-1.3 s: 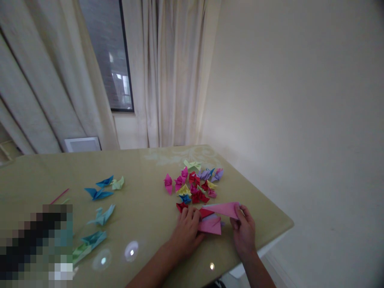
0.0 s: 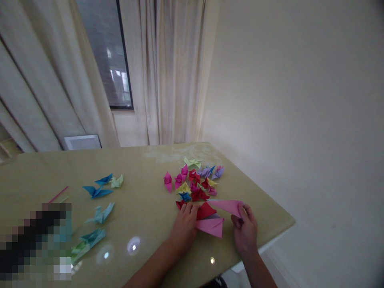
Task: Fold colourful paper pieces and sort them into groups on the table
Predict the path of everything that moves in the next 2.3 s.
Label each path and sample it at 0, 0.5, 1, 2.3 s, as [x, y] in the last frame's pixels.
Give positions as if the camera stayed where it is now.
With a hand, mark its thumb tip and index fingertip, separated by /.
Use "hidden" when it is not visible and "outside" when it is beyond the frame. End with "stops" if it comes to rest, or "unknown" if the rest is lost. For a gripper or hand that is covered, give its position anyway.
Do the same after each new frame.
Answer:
pink folded paper triangle: [230, 207] [231, 207] [231, 207] [215, 213]
left hand: [189, 226]/[201, 208] [200, 217]/[204, 215] [204, 223]/[202, 219] [203, 227]/[197, 202]
right hand: [238, 204]/[240, 206] [239, 204]/[240, 207] [239, 204]/[240, 207] [225, 205]/[226, 209]

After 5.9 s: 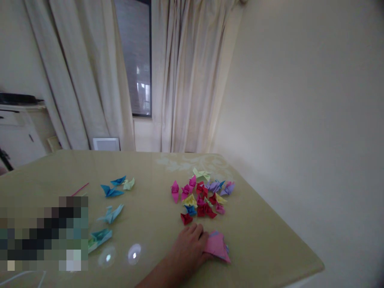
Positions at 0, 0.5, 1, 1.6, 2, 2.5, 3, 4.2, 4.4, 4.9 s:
teal paper crane: [101, 236] [101, 236] [145, 221] [185, 208] [181, 210] [178, 212] [173, 214] stops
light green paper crane: [91, 244] [91, 244] [137, 225] [179, 207] [182, 202] [187, 203] [180, 210] stops
light blue paper crane: [111, 215] [111, 215] [111, 215] [111, 215] [111, 215] [111, 215] hidden [209, 187] [235, 181] [237, 189]
left hand: [212, 258]/[207, 237] [180, 239]/[181, 226] unknown

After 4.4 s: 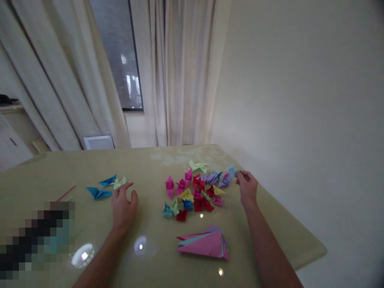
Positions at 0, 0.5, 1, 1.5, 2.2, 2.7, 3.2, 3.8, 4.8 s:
light blue paper crane: [232, 172] [235, 179] stops
pale green paper crane: [121, 182] [128, 181] [139, 177] [185, 202] [186, 171] [175, 172] [178, 175] stops
blue paper crane: [98, 194] [98, 194] [98, 194] [98, 194] [107, 193] [131, 189] [173, 199] [191, 185] [163, 168]
blue paper crane: [108, 182] [108, 182] [108, 182] [108, 182] [108, 182] [108, 182] [108, 182] [111, 179] [163, 198]
left hand: [136, 188]/[135, 181] [128, 183]/[124, 180] [138, 183]/[138, 180] [183, 207]/[185, 203] [117, 193]/[114, 188] [132, 184]/[136, 186] [175, 203]/[177, 204] [119, 182]/[113, 175] [158, 201]/[161, 202]
right hand: [237, 171]/[236, 173] [238, 179]/[238, 181] [230, 174]/[233, 173] [184, 213]/[185, 194] [185, 173]/[186, 174] [180, 173]/[178, 171] [178, 204]/[177, 201] [193, 186]/[194, 186] [170, 168]/[164, 166]

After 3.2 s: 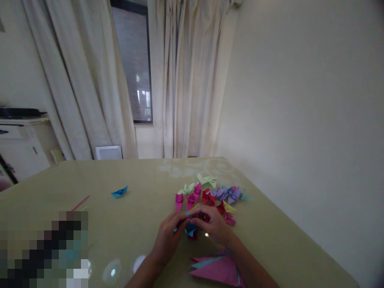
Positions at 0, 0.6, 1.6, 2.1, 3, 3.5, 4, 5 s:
blue paper crane: [187, 215] [206, 201] [173, 182] [170, 188] stops
blue paper crane: [120, 193] [122, 191] [174, 213] [181, 220] [181, 220] [181, 220] [180, 218] hidden
light blue paper crane: [72, 254] [72, 254] [72, 254] [72, 254] [163, 202] [168, 198] stops
left hand: [188, 219]/[189, 220] [130, 194]/[125, 186] [169, 216]/[172, 217] [158, 208]/[165, 201] [158, 209]/[159, 195] [164, 202]/[166, 192] [185, 218]/[186, 208] [202, 238]/[202, 211]
right hand: [190, 221]/[189, 217] [205, 201]/[206, 201] [180, 181]/[175, 179] [174, 182]/[172, 182] [214, 197]/[211, 197] [219, 193]/[216, 195] [227, 195]/[229, 204] [218, 199]/[216, 209]

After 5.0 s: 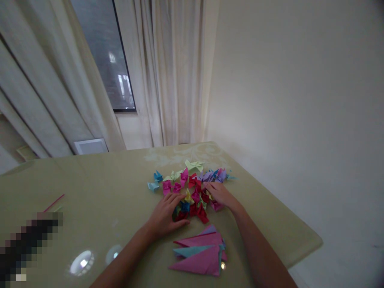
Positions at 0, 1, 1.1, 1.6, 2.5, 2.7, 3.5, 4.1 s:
left hand: [188, 221]/[187, 196] [187, 223]/[187, 196] [187, 224]/[187, 197] [186, 223]/[186, 195] [187, 224]/[185, 193] [187, 226]/[185, 193] [189, 227]/[190, 193] [191, 220]/[195, 193]
right hand: [204, 183]/[203, 192] [199, 183]/[200, 187] [198, 184]/[198, 186] [195, 188]/[191, 193] [201, 230]/[190, 189] [198, 227]/[186, 190] [203, 226]/[189, 189] [197, 222]/[188, 195]

